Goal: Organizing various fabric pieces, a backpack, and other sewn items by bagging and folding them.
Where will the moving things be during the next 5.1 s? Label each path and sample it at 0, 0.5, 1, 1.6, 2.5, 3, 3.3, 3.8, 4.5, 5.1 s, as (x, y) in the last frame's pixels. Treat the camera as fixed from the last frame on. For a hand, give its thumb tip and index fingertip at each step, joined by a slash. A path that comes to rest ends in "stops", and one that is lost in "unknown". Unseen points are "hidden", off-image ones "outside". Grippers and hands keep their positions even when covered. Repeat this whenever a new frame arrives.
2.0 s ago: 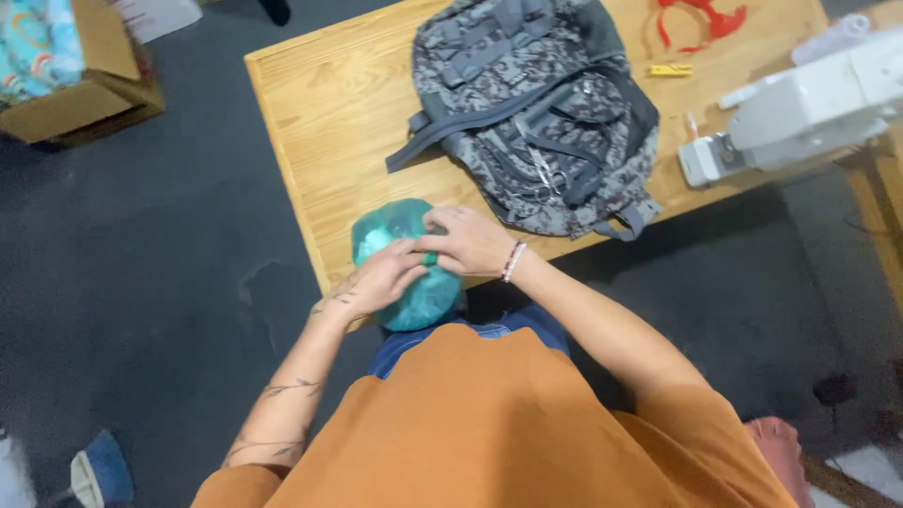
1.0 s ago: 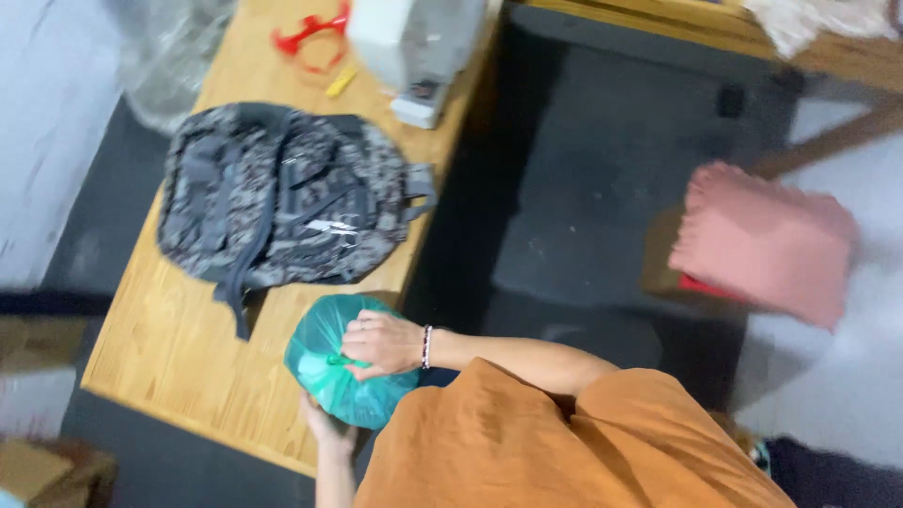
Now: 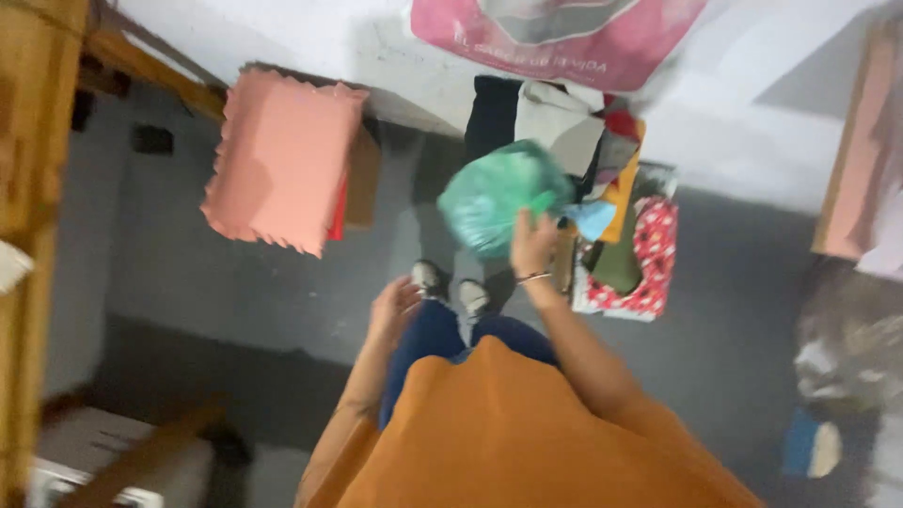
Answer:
green plastic bag: (502, 198) (649, 202) (675, 147) (605, 110) (544, 158) hidden hidden hidden hidden hidden
off-white cloth: (560, 124) (560, 124) (568, 146) (537, 170) (537, 170) hidden hidden hidden hidden hidden
left hand: (400, 279)/(410, 278) (541, 142)/(510, 130) (566, 134)/(553, 143) (506, 194)/(489, 194) (337, 317)/(337, 309) (222, 427)/(221, 415) (144, 411)/(143, 401) outside outside outside
right hand: (521, 212)/(526, 227) (656, 246)/(643, 257) (679, 196)/(676, 200) (600, 134)/(610, 139) (334, 268)/(336, 264) (243, 320)/(245, 317) (117, 282)/(117, 280) outside outside outside

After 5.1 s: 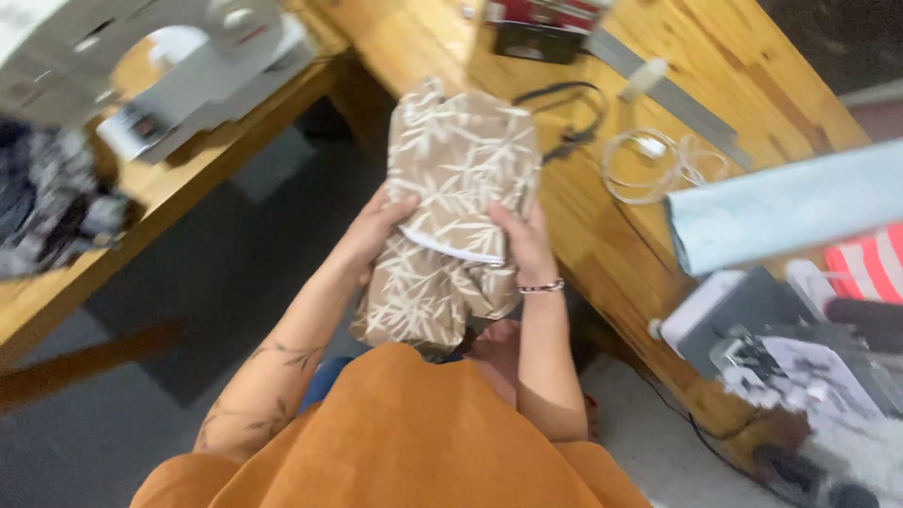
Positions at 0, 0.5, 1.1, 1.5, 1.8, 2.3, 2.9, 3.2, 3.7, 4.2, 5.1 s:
gray camouflage backpack: (54, 198) (54, 198) (54, 198) (54, 198) (54, 198) (138, 218) (109, 217) (103, 210) (135, 213) (135, 213) (103, 212)
metal scissors: hidden hidden (509, 210) (219, 199) (150, 268) (209, 232) (209, 237) (298, 228) (645, 207) (632, 190) (165, 131)
dark gray strap: hidden hidden hidden (88, 243) (88, 243) (88, 243) (163, 263) (254, 233) (668, 161) (670, 141) (670, 141)
large leaf-print fabric bag: (437, 268) (418, 253) (378, 268) (91, 386) stops
small rounded leaf-print pouch: (463, 183) (451, 176) (392, 181) (122, 267) (50, 374) stops
left hand: (430, 192)/(412, 171) (412, 192)/(400, 167) (335, 193)/(327, 175) (101, 279)/(75, 268) (57, 297)/(25, 285) (87, 245)/(90, 239) (78, 219)/(31, 201) (126, 259)/(101, 238) (341, 248)/(348, 242) (360, 229)/(367, 223) (86, 265)/(40, 268)
right hand: (483, 205)/(511, 175) (472, 198)/(499, 168) (404, 199)/(432, 175) (225, 245)/(227, 218) (165, 288)/(146, 263) (192, 238)/(186, 232) (206, 254)/(216, 252) (282, 239)/(285, 241) (659, 159)/(667, 180) (626, 162)/(653, 169) (169, 144)/(172, 130)

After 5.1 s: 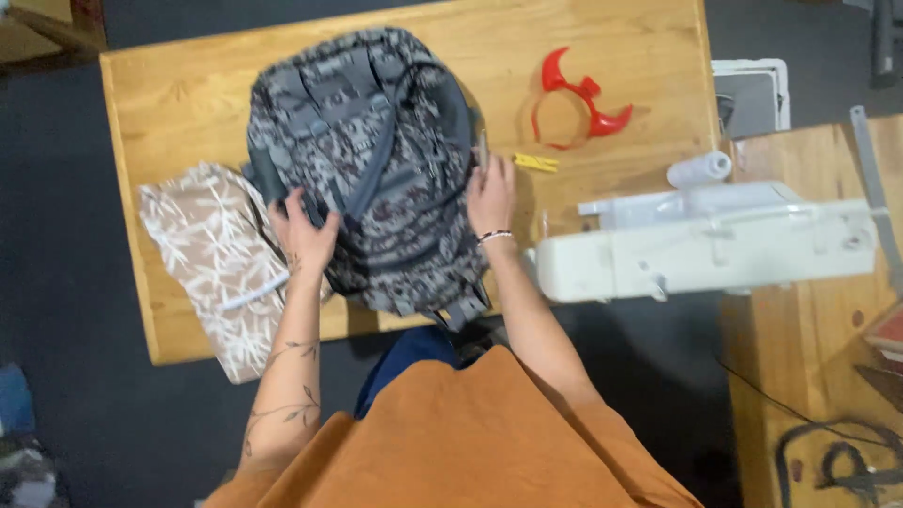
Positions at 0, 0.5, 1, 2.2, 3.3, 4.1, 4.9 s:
gray camouflage backpack: (374, 172) (390, 163) (590, 89) (585, 96) stops
metal scissors: (481, 152) (483, 144) hidden (508, 174) stops
large leaf-print fabric bag: (226, 275) (226, 275) (226, 275) (225, 281) (114, 277) (114, 277) (216, 251)
small rounded leaf-print pouch: (219, 247) (219, 247) (219, 247) (219, 247) (225, 224) (256, 248) (532, 102)
left hand: (334, 214)/(299, 191) (330, 135)/(290, 113) (539, 15)/outside (285, 329)/(259, 319) (130, 247)/(134, 238) (239, 274)/(224, 239) (229, 274)/(199, 267)
right hand: (478, 169)/(488, 156) (461, 142)/(474, 131) (598, 94)/(635, 92) (313, 263)/(309, 242) (267, 209)/(271, 199) (258, 280)/(259, 230) (516, 127)/(529, 130)

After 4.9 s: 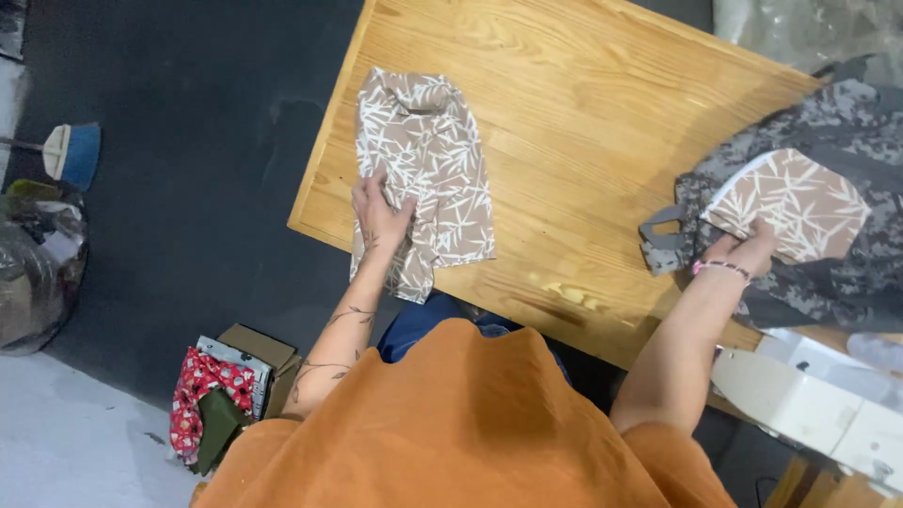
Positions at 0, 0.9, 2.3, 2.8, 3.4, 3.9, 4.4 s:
large leaf-print fabric bag: (423, 176) (499, 196) (532, 194) stops
small rounded leaf-print pouch: (787, 206) (785, 208) (785, 208) (785, 208) (802, 213) (870, 258) outside
rectangular leaf-print zipper pouch: hidden (511, 207) (511, 218) (532, 241) (652, 191) (889, 169) (701, 184)
left hand: (412, 199)/(388, 177) (419, 130)/(414, 119) (456, 175)/(446, 184) (529, 228)/(535, 225) (650, 178)/(651, 185) outside (750, 146)/(755, 127)
right hand: (757, 220)/(759, 227) (611, 224)/(614, 216) (568, 211)/(592, 193) (541, 237)/(576, 181) (765, 216)/(800, 235) (848, 268)/(877, 284) outside

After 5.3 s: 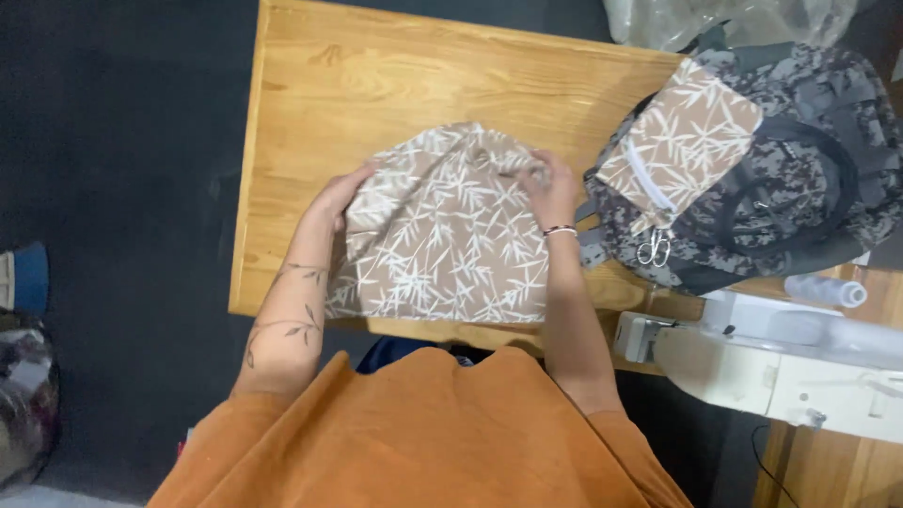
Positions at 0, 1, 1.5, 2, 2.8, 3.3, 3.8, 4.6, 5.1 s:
large leaf-print fabric bag: (444, 226) (416, 187) (415, 184) (416, 180) (239, 163) (223, 145) (264, 203) (306, 74) (368, 135)
left hand: (380, 165)/(377, 179) (350, 256)/(339, 223) (304, 272)/(302, 276) (319, 253)/(318, 244) (36, 188)/(17, 175) (76, 182)/(87, 170) (153, 247)/(158, 246) (147, 211)/(169, 216) (274, 261)/(264, 231)
right hand: (518, 178)/(538, 151) (508, 224)/(515, 182) (528, 264)/(530, 254) (536, 221)/(551, 232) (434, 164)/(430, 155) (337, 88)/(320, 90) (310, 123)/(294, 119) (494, 165)/(486, 130) (501, 233)/(506, 207)

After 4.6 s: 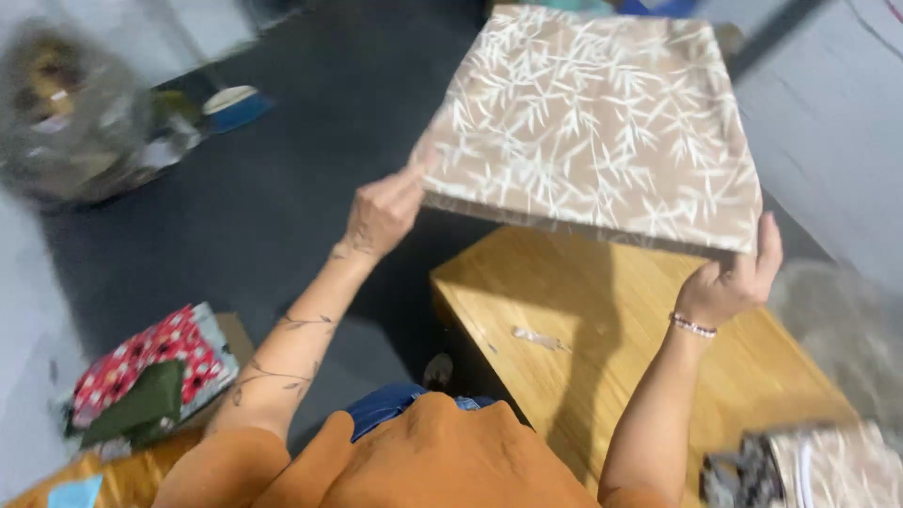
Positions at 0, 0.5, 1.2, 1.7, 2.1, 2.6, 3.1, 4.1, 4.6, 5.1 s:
large leaf-print fabric bag: (593, 127) (564, 212) (571, 186) (580, 182) stops
small leaf-print fabric loop: (538, 339) (538, 339) (517, 294) (582, 334) (576, 339) stops
left hand: (405, 182)/(414, 195) (437, 288)/(438, 258) (491, 281)/(503, 263) (517, 228)/(519, 228) (518, 218)/(519, 218) (497, 207)/(505, 206) (485, 250)/(498, 246) (495, 264)/(499, 247) (496, 270)/(498, 249) (504, 227)/(495, 241)
right hand: (735, 253)/(748, 214) (652, 352)/(659, 328) (527, 325)/(528, 308) (618, 333)/(620, 324) (604, 265)/(619, 236) (626, 250)/(622, 248) (622, 302)/(618, 294) (623, 312)/(621, 299) (620, 314)/(622, 298) (621, 303)/(630, 285)

